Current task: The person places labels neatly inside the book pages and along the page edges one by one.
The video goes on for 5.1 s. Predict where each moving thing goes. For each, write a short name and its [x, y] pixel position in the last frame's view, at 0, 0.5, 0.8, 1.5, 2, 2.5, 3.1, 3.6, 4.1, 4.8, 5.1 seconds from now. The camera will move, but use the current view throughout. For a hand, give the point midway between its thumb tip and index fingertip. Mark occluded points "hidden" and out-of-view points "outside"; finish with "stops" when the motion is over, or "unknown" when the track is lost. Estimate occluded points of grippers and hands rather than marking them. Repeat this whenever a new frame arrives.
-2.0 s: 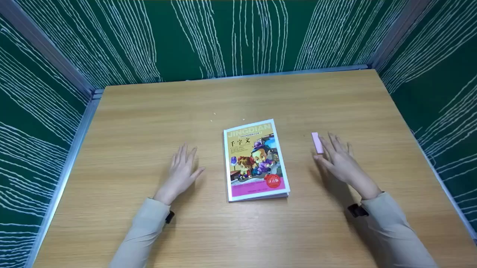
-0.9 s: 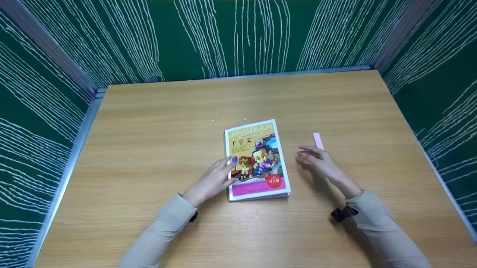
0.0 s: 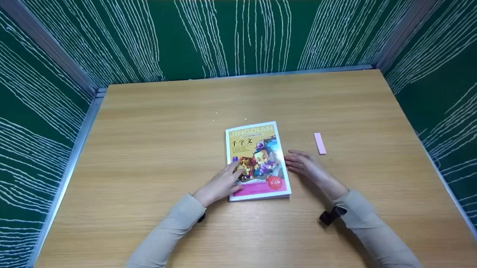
illustrated Chinese children's book: [258, 162] [257, 162] [257, 163] [257, 162] [257, 161] [256, 159] [254, 157] [252, 158] [250, 159] stops
left hand: [254, 177] [254, 177] [255, 177] [255, 177] [255, 177] [254, 177] [256, 170] [254, 167] [251, 168] [248, 170] [244, 173]
right hand: [300, 151] [298, 151] [298, 152] [298, 153] [300, 150] [301, 147] [287, 146] [276, 152] [263, 159] [254, 163] [252, 165]

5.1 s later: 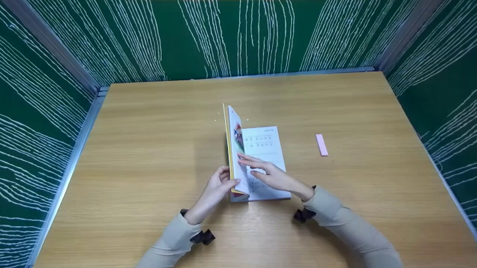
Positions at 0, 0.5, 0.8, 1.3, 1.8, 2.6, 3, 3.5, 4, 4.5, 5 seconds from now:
illustrated Chinese children's book: [249, 159] [249, 159] [246, 159] [242, 158] [238, 158] [237, 161] stops
left hand: [246, 174] [238, 175] [229, 174] [212, 171] [207, 172] [215, 177] [223, 172] [230, 172] [238, 169] [242, 170] [238, 172]
right hand: [254, 166] [254, 167] [258, 166] [267, 166] [276, 166] [283, 167] [284, 171] [283, 176] stops

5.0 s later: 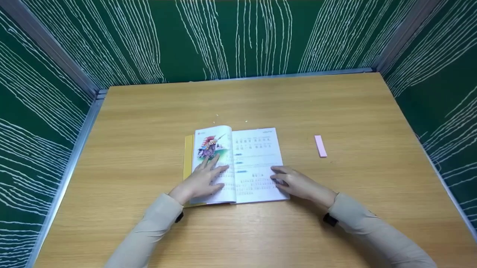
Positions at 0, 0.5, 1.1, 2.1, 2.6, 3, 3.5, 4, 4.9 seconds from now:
right hand: [283, 180] [283, 181] [291, 173] [329, 151] [330, 150] [332, 152] [333, 151] stops

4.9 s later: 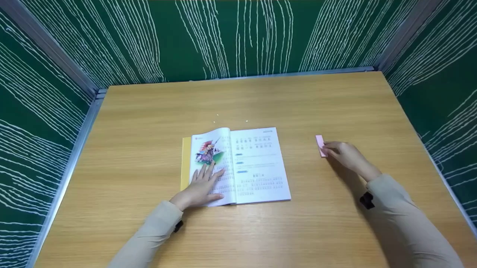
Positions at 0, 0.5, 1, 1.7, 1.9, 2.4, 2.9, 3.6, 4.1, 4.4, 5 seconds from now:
pink sticky label strip: [321, 144] [321, 141] [323, 139] [326, 137] [328, 136] [330, 135] [333, 133] [325, 130] [319, 129] [314, 129] [303, 134]
right hand: [334, 148] [333, 139] [337, 134] [344, 134] [346, 133] [350, 133] [353, 131] [344, 129] [339, 129] [337, 130] [321, 134]

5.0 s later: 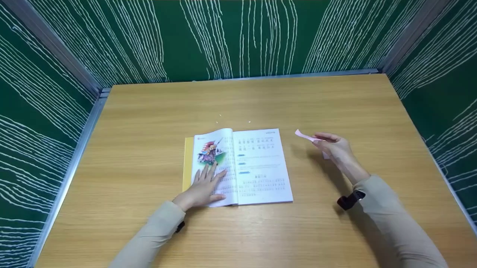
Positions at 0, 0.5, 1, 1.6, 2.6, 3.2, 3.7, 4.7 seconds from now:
pink sticky label strip: [306, 137] [300, 138] [290, 137] [284, 136] [280, 137] stops
right hand: [324, 136] [315, 136] [307, 134] [301, 132] [296, 132] [295, 133] [295, 133] [292, 135]

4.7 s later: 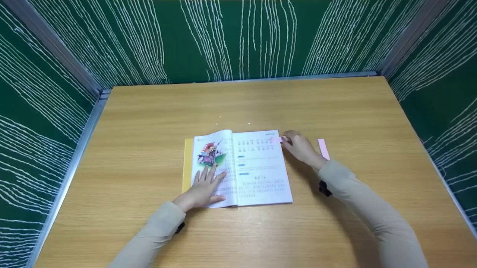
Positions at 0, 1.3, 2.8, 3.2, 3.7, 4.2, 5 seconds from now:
right hand: [292, 137] [279, 148] [286, 148] [299, 148] [318, 147] [332, 148] [336, 153]

